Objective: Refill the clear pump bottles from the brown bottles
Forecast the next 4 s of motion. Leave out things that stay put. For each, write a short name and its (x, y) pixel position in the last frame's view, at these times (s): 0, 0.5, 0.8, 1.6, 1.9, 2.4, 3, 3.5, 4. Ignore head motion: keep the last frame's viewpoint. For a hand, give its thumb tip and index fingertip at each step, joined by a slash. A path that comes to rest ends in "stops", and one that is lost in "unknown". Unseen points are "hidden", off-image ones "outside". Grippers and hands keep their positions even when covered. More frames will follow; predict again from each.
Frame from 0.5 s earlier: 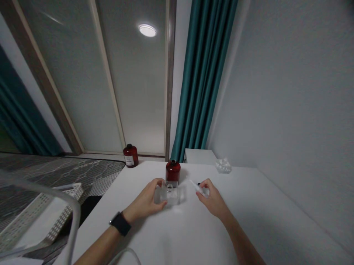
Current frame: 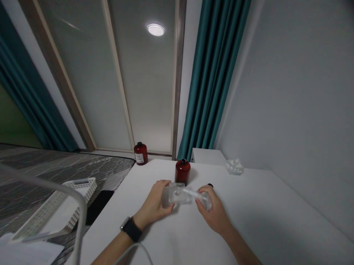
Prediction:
clear plastic bottle: (175, 194) (176, 195) (177, 197) (179, 200) stops
clear pump head with white stem: (199, 197) (199, 200) (198, 196) (186, 199) stops
left hand: (171, 204)/(172, 185) (172, 204)/(173, 185) (175, 206)/(176, 186) (178, 214)/(180, 190) stops
right hand: (199, 199)/(198, 195) (199, 200)/(196, 197) (198, 197)/(196, 187) (187, 198)/(185, 182) (186, 200)/(187, 181) (185, 199)/(190, 180) (191, 198)/(194, 178) (189, 196)/(193, 178) (187, 199)/(189, 180)

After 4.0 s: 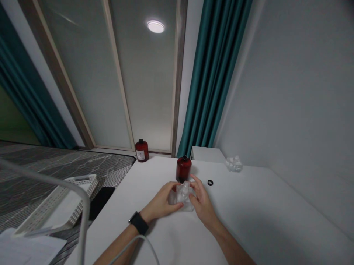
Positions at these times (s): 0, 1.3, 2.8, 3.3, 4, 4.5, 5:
left hand: (181, 205)/(182, 186) (180, 205)/(182, 185) (182, 205)/(183, 187) (180, 199)/(180, 193) (183, 206)/(185, 188) (178, 206)/(181, 187) (177, 205)/(180, 187)
right hand: (189, 193)/(190, 175) (188, 194)/(189, 176) (185, 193)/(187, 177) (189, 192)/(188, 178) (186, 197)/(184, 182) (187, 195)/(183, 190) (187, 196)/(185, 185)

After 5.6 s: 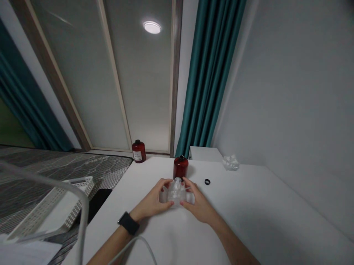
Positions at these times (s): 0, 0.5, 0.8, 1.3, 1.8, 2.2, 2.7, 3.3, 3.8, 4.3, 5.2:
clear plastic bottle: (173, 193) (155, 180) (151, 175) (151, 169) stops
clear pump head with white stem: (187, 196) (165, 181) (159, 176) (159, 168) stops
brown bottle: (180, 168) (180, 168) (180, 168) (180, 168) (180, 168) (180, 168) (180, 168) (180, 168) (180, 170) (181, 172) (182, 186)
left hand: (171, 203)/(174, 182) (153, 186)/(154, 171) (148, 182)/(148, 168) (144, 174)/(142, 164) (161, 186)/(166, 179) (157, 184)/(160, 178) (153, 182)/(156, 174) (163, 187)/(168, 182) (163, 186)/(167, 183) (163, 186)/(168, 184) (168, 188)/(169, 178)
right hand: (182, 203)/(183, 178) (184, 199)/(182, 181) (183, 200)/(181, 181) (184, 199)/(181, 181) (184, 199)/(180, 181) (184, 198)/(180, 181) (185, 199)/(180, 183) (191, 182)/(188, 178) (179, 168)/(187, 154) (178, 171)/(187, 155) (185, 187)/(194, 168)

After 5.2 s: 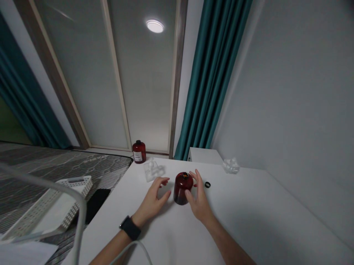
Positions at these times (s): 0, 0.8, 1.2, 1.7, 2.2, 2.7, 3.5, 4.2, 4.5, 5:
black bottle cap: (207, 185) (207, 185) (208, 184) (207, 184) (200, 180) (198, 181) (197, 180) (189, 171) (184, 171) (186, 174)
left hand: (168, 191)/(170, 181) (185, 192)/(181, 169) (183, 193)/(179, 172) (180, 189)/(179, 174) (180, 186)/(181, 174) (178, 184)/(180, 172) (180, 187)/(179, 175) (179, 186)/(180, 173) (180, 187)/(180, 175) (181, 189)/(183, 177)
right hand: (186, 189)/(195, 170) (213, 178)/(207, 176) (206, 183)/(206, 179) (206, 185)/(204, 183) (199, 183)/(197, 179) (196, 185)/(195, 182) (198, 179)/(200, 182) (191, 173)/(188, 169) (186, 173)/(183, 171) (189, 178)/(186, 174)

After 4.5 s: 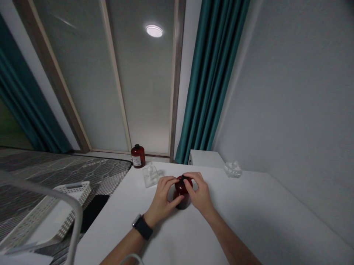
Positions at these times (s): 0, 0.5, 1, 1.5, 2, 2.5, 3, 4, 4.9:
left hand: (180, 194)/(180, 181) (181, 196)/(183, 183) (182, 197)/(184, 183) (182, 197)/(185, 183) (182, 196)/(185, 183) (182, 197)/(185, 183) (182, 197)/(184, 183) (182, 197)/(184, 183) (189, 181)/(183, 184)
right hand: (186, 179)/(183, 177) (189, 184)/(186, 180) (190, 187)/(188, 180) (190, 187)/(188, 181) (191, 187)/(189, 182) (191, 187)/(190, 177) (191, 188)/(188, 177) (196, 185)/(193, 176) (184, 194)/(194, 173)

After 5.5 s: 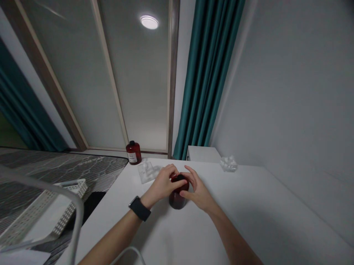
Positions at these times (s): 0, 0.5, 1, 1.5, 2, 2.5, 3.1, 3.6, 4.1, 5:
left hand: (184, 179)/(177, 180) (182, 181)/(180, 182) (171, 183)/(176, 181) (175, 185)/(178, 174) (181, 181)/(183, 179) (182, 180)/(181, 181) (177, 180)/(181, 176) (180, 181)/(177, 179) (180, 181)/(180, 178) (173, 186)/(175, 172)
right hand: (179, 193)/(185, 166) (180, 195)/(183, 169) (178, 194)/(182, 171) (178, 195)/(181, 172) (176, 198)/(182, 169) (176, 199)/(182, 169) (177, 197)/(183, 169) (176, 198)/(182, 169) (175, 198)/(181, 170) (188, 192)/(192, 166)

